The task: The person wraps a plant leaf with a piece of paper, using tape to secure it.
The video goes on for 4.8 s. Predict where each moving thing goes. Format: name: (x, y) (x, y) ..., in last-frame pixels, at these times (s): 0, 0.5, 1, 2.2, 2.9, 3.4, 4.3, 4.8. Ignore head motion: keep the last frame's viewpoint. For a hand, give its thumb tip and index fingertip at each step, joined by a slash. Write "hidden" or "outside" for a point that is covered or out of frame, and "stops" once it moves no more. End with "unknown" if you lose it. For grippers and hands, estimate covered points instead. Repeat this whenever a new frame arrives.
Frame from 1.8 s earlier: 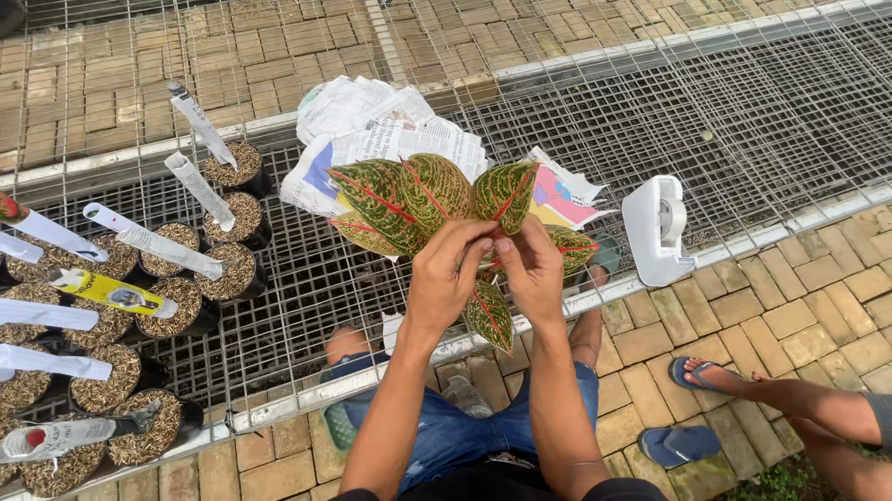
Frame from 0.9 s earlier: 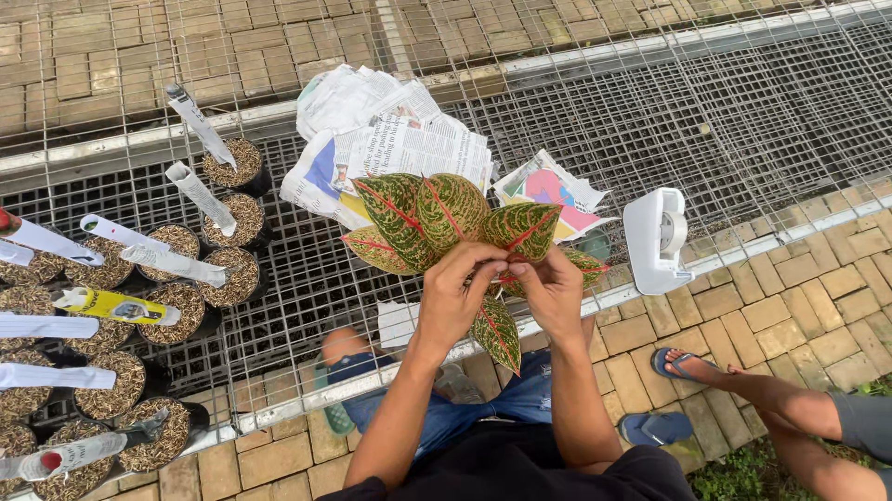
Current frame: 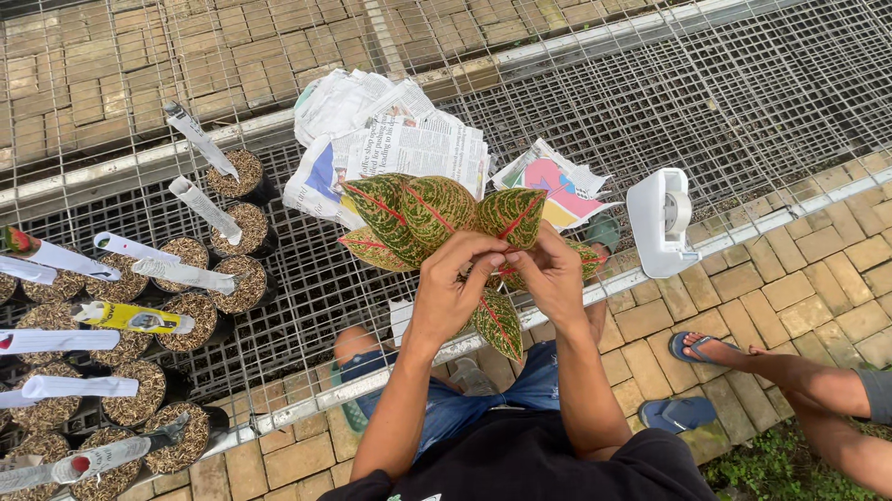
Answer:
left hand: (501, 253)/(508, 242) (492, 246)/(504, 233) (509, 259)/(513, 243) (509, 267)/(512, 241) (500, 256)/(505, 242) (499, 254)/(509, 241) (489, 254)/(477, 212) (490, 255)/(488, 244)
right hand: (512, 249)/(510, 226) (515, 250)/(516, 229) (524, 246)/(522, 225) (515, 253)/(518, 232) (512, 254)/(515, 235) (510, 254)/(516, 235) (509, 257)/(523, 234) (503, 246)/(524, 251)

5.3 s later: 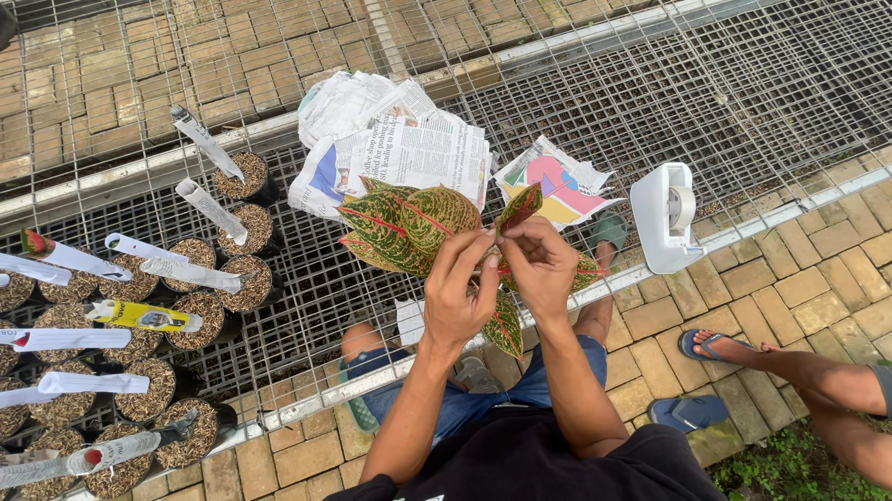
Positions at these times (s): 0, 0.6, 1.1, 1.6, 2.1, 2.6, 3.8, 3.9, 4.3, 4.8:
left hand: (491, 254)/(497, 234) (486, 244)/(494, 236) (485, 241)/(482, 200) (488, 240)/(492, 203) (489, 241)/(490, 205) (437, 269)/(419, 247) (468, 243)/(466, 204) (471, 244)/(467, 205) (473, 241)/(463, 200) (476, 245)/(458, 201)
right hand: (501, 237)/(508, 232) (503, 239)/(500, 230) (502, 240)/(498, 233) (503, 233)/(514, 228) (484, 240)/(500, 216) (494, 235)/(502, 220) (485, 232)/(487, 209) (488, 234)/(490, 214) (482, 240)/(480, 217) (486, 228)/(491, 218)

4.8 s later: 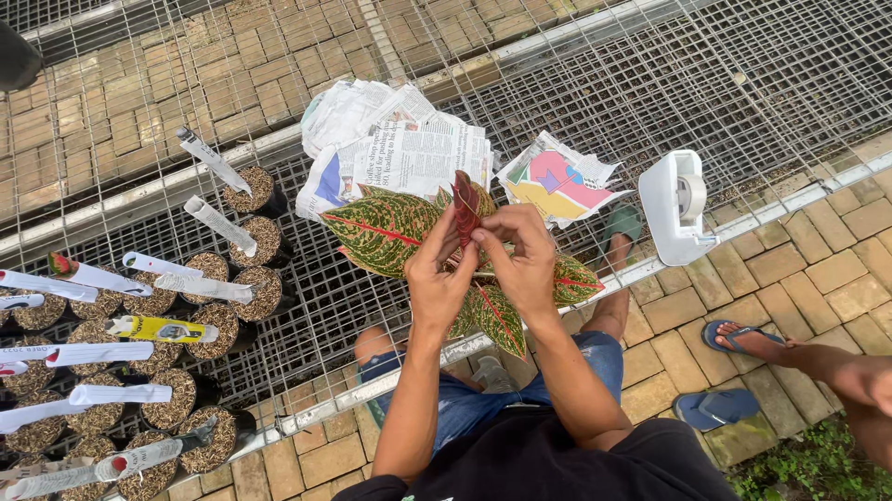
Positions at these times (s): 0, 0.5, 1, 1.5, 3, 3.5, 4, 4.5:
left hand: (474, 246)/(453, 204) (473, 244)/(451, 207) (464, 248)/(455, 208) (471, 236)/(464, 206) (461, 228)/(452, 199) (408, 268)/(369, 236) (446, 247)/(450, 214) (473, 239)/(461, 204)

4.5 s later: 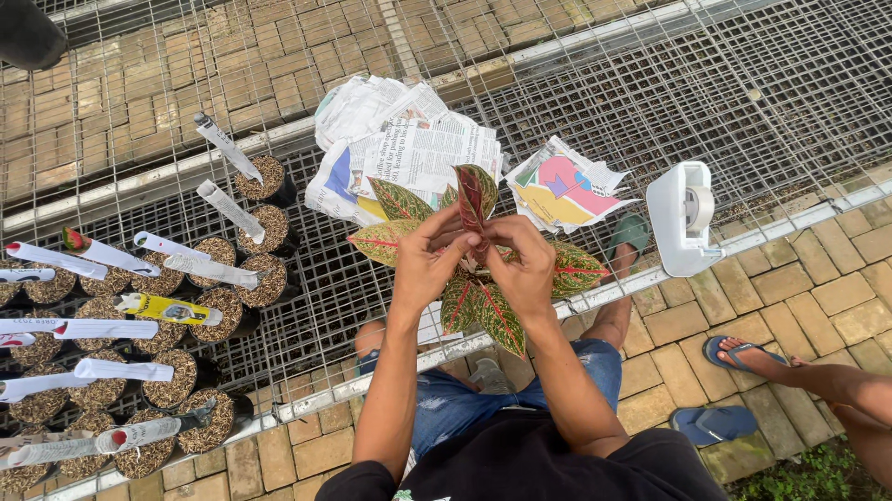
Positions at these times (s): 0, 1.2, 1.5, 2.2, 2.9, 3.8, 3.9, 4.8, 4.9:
potted plant with red-veined green leaves: (475, 248) (471, 247) (472, 248) (472, 253) (468, 252) (463, 261) stops
left hand: (483, 238)/(473, 202) (478, 227)/(468, 201) (481, 229)/(472, 202) (478, 236)/(472, 204) (478, 219)/(473, 195) (472, 227)/(467, 195) stops
right hand: (482, 238)/(485, 231) (487, 228)/(485, 217) (485, 232)/(476, 216) (476, 239)/(485, 216) (481, 230)/(485, 225) (596, 296)/(604, 271) (557, 307)/(570, 279) (483, 248)/(489, 222) (483, 246)/(489, 220)

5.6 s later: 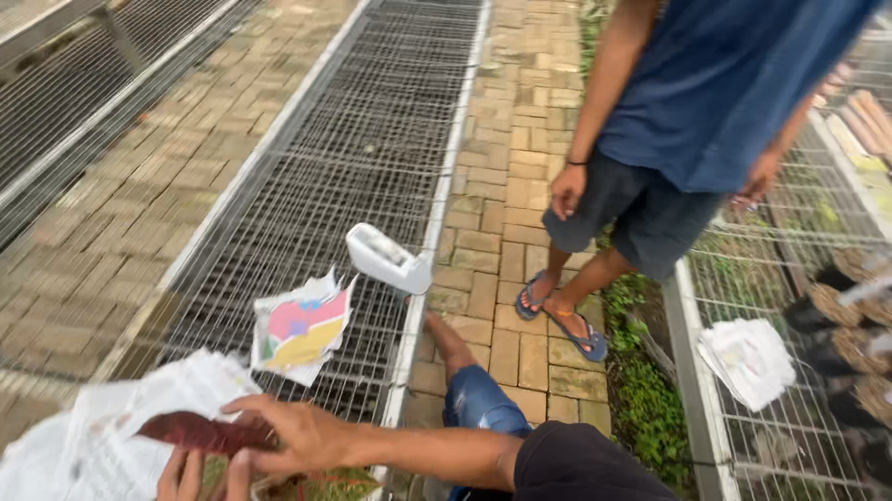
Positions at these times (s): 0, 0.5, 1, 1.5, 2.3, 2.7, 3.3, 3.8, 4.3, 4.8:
potted plant with red-veined green leaves: (237, 456) (234, 458) (236, 467) (236, 492) (227, 489) (239, 479) (243, 476) (245, 475) (255, 483) (252, 473)
right hand: (246, 460)/(227, 412) (260, 472)/(236, 414) (261, 462)/(221, 422) (242, 472)/(218, 419) (253, 463)/(234, 439) (263, 456)/(251, 440) (261, 471)/(240, 447) (268, 464)/(235, 439) (267, 466)/(234, 437) (272, 463)/(246, 447)

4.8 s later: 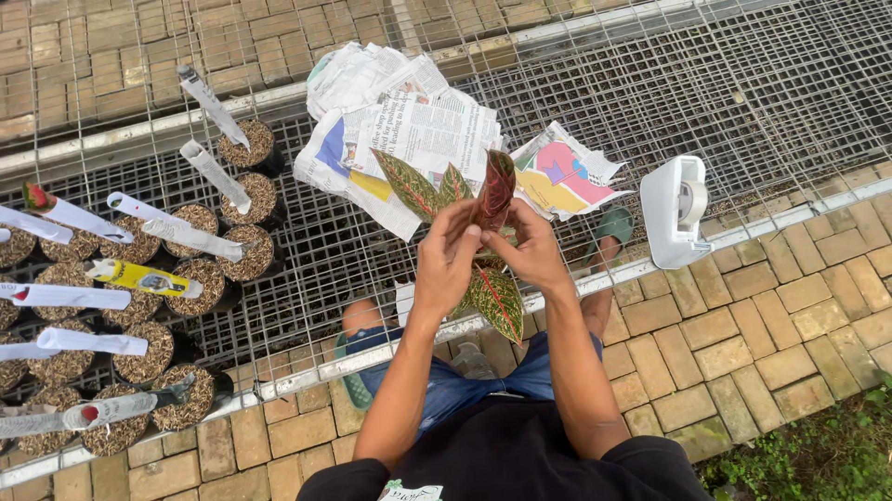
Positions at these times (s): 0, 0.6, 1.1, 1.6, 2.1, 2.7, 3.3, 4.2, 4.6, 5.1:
potted plant with red-veined green leaves: (484, 231) (483, 225) (484, 222) (478, 227) (472, 232) (475, 228) (478, 227) (466, 222) stops
left hand: (472, 229)/(475, 198) (473, 233)/(478, 197) (490, 236)/(486, 197) (485, 229)/(474, 196) (450, 225)/(448, 191) (473, 232)/(478, 196) (493, 214)/(503, 198) (484, 223)/(490, 216) (483, 220)/(490, 215) (489, 218)/(496, 207)
right hand: (486, 237)/(488, 210) (486, 233)/(498, 204) (494, 230)/(497, 229) (492, 233)/(495, 229) (485, 232)/(489, 225) (484, 231)/(489, 222) (497, 233)/(494, 223) (484, 241)/(492, 227) (481, 243)/(485, 222) (478, 237)/(485, 218)

